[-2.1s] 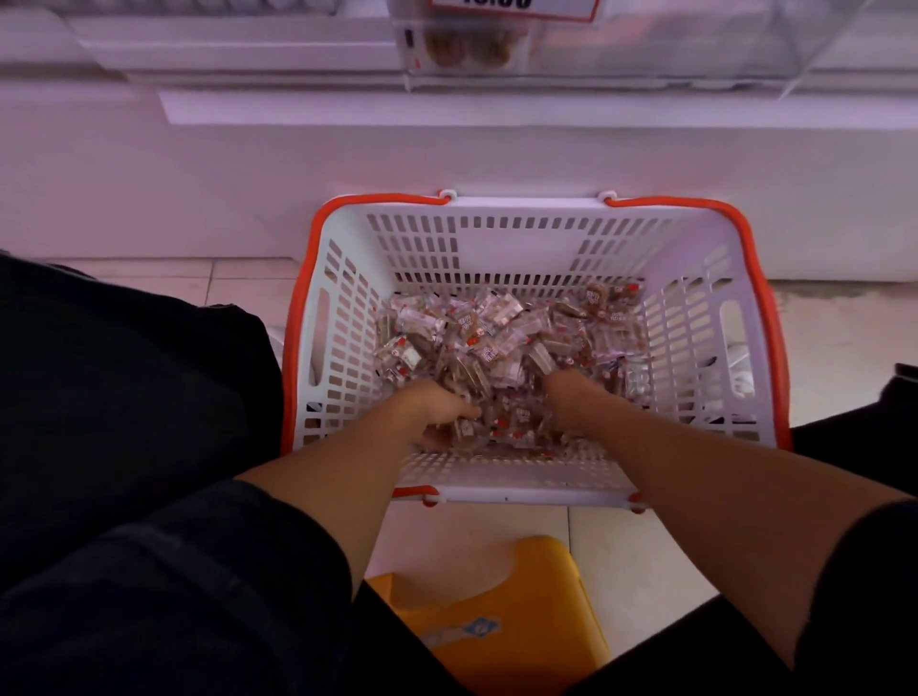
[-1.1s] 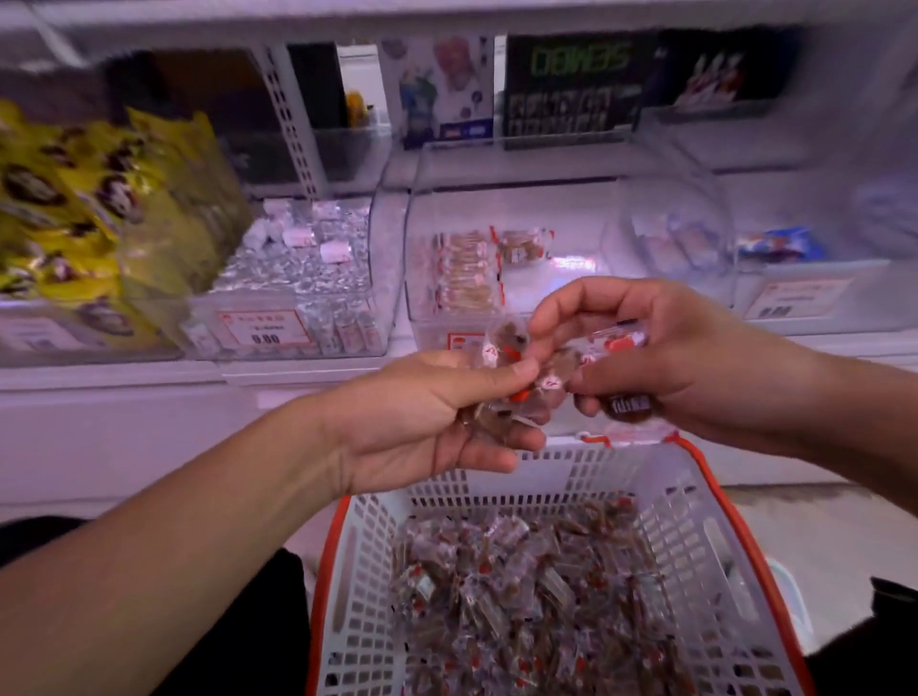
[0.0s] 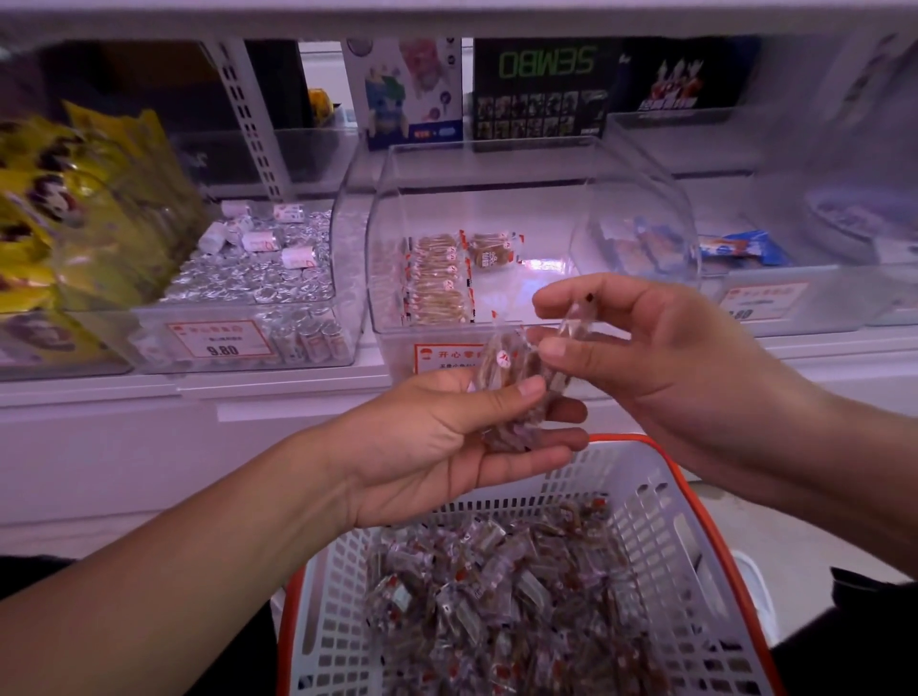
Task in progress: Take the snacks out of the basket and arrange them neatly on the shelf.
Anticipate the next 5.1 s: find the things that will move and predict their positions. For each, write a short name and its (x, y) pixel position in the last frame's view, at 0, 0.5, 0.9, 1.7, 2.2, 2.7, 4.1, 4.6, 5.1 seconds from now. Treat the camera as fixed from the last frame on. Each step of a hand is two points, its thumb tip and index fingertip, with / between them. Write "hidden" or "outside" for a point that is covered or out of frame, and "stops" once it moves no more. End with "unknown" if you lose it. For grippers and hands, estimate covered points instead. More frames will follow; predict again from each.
bunch of clear-wrapped brown snacks: (519, 385) (514, 397) (515, 395) (526, 236) (500, 269) (493, 266) hidden hidden hidden
left hand: (543, 392)/(581, 396) (551, 433)/(577, 399) (550, 453)/(564, 400) (401, 276)/(357, 314) (374, 287)/(347, 313) (370, 285)/(346, 316) outside/(438, 656) unknown
right hand: (550, 357)/(536, 310) (542, 371)/(493, 312) (544, 408)/(496, 340) (512, 245)/(535, 242) (498, 284)/(517, 252) (479, 273)/(495, 256) outside/(564, 647) (536, 690)/(545, 676) (508, 628)/(519, 638)

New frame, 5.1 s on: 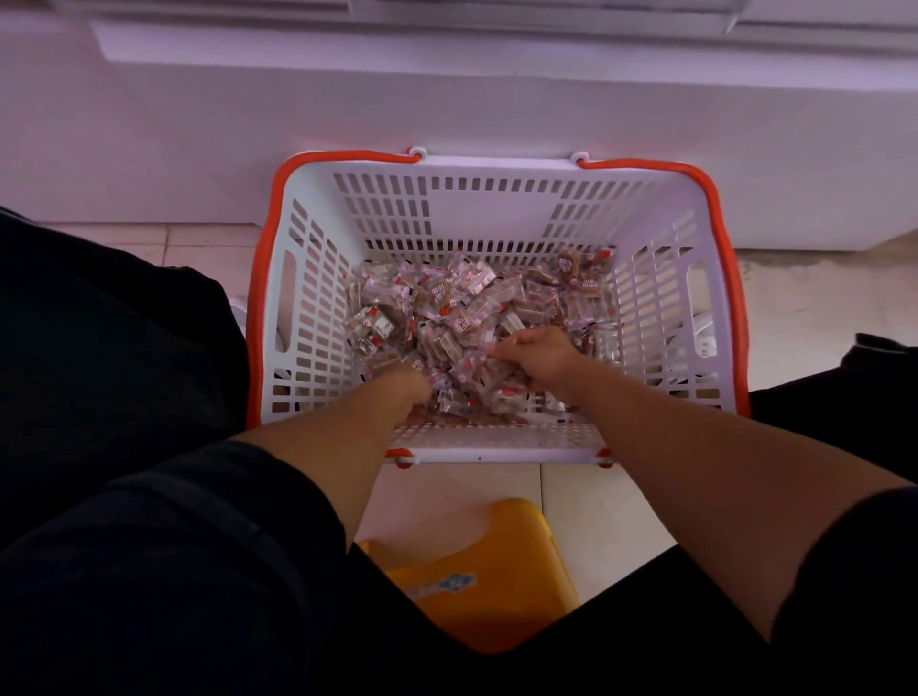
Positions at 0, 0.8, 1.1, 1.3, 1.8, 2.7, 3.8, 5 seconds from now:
bunch of clear-wrapped brown snacks: hidden (488, 357) (482, 341) (478, 303) outside outside hidden outside
left hand: (428, 394)/(423, 397) (451, 388)/(458, 380) (499, 329)/(501, 342) (477, 325)/(488, 325) outside/(595, 27) outside unknown
right hand: (488, 355)/(497, 364) (495, 349)/(496, 351) (490, 312)/(488, 312) (515, 248)/(506, 250) (546, 29)/outside outside outside outside

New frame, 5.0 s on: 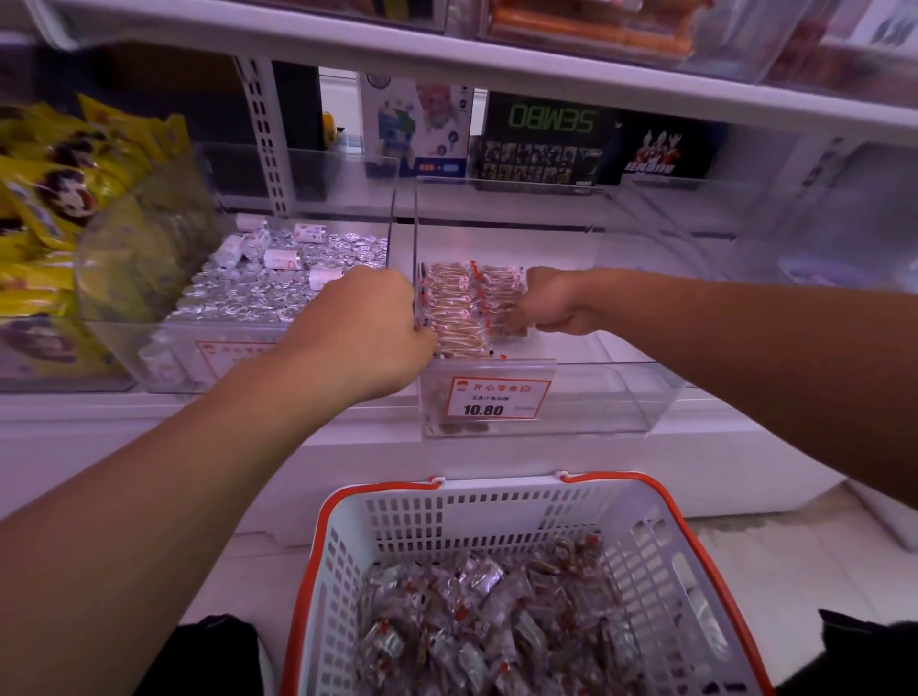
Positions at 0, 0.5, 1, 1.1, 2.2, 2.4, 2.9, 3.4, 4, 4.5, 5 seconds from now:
bunch of clear-wrapped brown snacks: hidden hidden hidden hidden (488, 674) (481, 669) (543, 474) (563, 426) (569, 440) (564, 459) (568, 454)
left hand: (424, 324)/(396, 342) (515, 435)/(479, 448) outside/(408, 662) outside/(407, 668) outside (480, 690)/outside (566, 460)/(563, 475) (603, 401)/(590, 427) (646, 435)/(655, 452) (648, 537)/(624, 484) (625, 547)/(608, 447)
right hand: (513, 331)/(509, 320) (563, 352)/(558, 366) outside/(534, 659) outside/(540, 625) (515, 644)/(523, 656) (505, 623)/(530, 652) (613, 509)/(581, 502) (621, 486)/(580, 444) (625, 452)/(600, 398) (604, 498)/(565, 426) (594, 505)/(559, 426)

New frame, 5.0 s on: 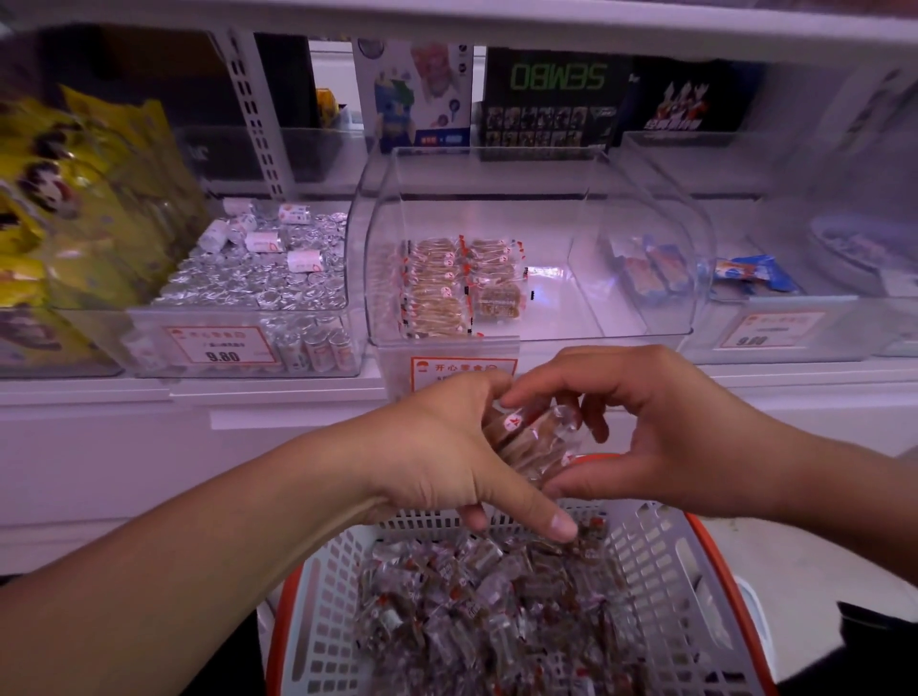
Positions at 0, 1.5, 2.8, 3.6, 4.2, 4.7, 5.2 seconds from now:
bunch of clear-wrapped brown snacks: (534, 438) (495, 311) stops
bunch of clear-wrapped brown snacks: hidden hidden hidden (488, 642) (491, 614) (498, 602) (509, 594)
left hand: (569, 538)/(568, 430) (380, 272)/(354, 301) (456, 624)/(421, 645) (466, 644)/(448, 651) (482, 612)/(483, 616) (504, 600)/(523, 616) (522, 626)/(528, 621)
right hand: (542, 493)/(506, 409) (498, 276)/(525, 241) (481, 637)/(514, 617) (500, 639)/(508, 641) (513, 619)/(512, 603) (497, 582)/(499, 592) (539, 534)/(487, 573)

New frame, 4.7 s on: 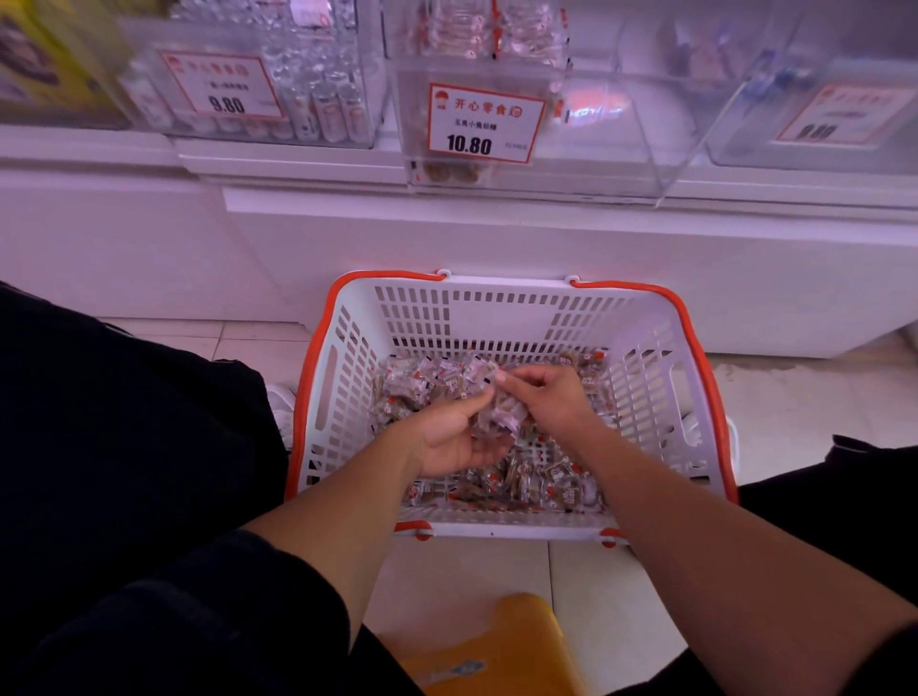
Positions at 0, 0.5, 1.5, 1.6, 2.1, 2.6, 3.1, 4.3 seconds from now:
bunch of clear-wrapped brown snacks: (496, 410) (507, 404) (516, 346) (529, 313) (567, 57) (538, 151) (535, 159) (525, 107)
left hand: (502, 389)/(518, 407) (515, 407)/(521, 412) (529, 326)/(536, 339) (551, 304)/(558, 311) outside (494, 65)/(503, 52) (522, 88)/(517, 48) (460, 426)/(448, 400)
right hand: (497, 375)/(498, 386) (542, 334)/(489, 368) (538, 359)/(499, 298) (553, 325)/(513, 258) outside (546, 117)/(571, 85) (532, 135)/(554, 77) (531, 471)/(538, 403)

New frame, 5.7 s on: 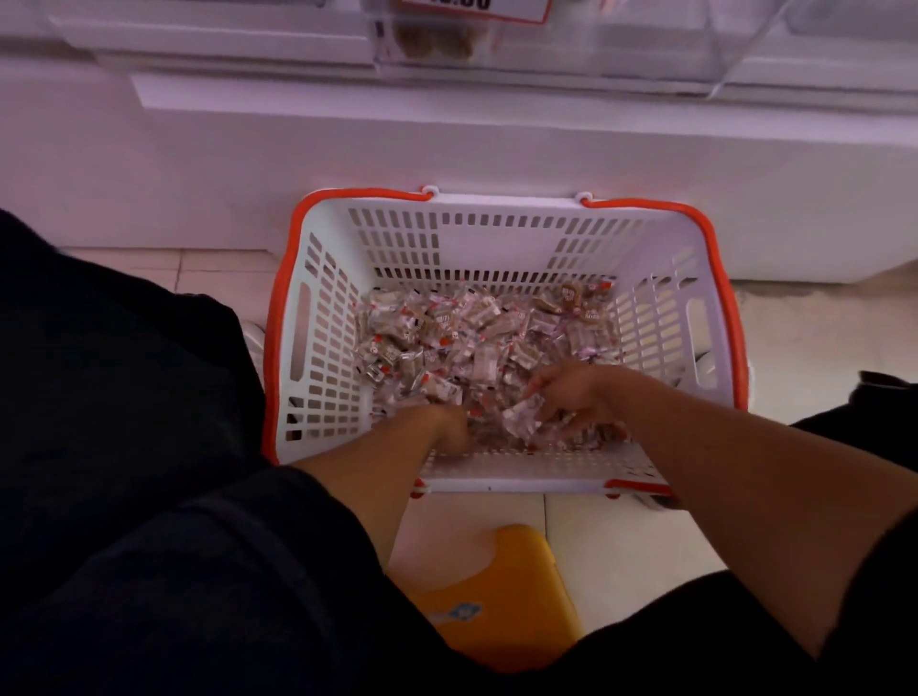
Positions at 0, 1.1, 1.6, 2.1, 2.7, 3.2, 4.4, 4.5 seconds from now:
bunch of clear-wrapped brown snacks: (514, 419) (571, 51) outside outside outside outside outside outside
left hand: (469, 436)/(455, 434) outside/(567, 13) outside outside unknown
right hand: (542, 418)/(527, 405) (647, 117)/(623, 56) outside outside outside outside outside outside

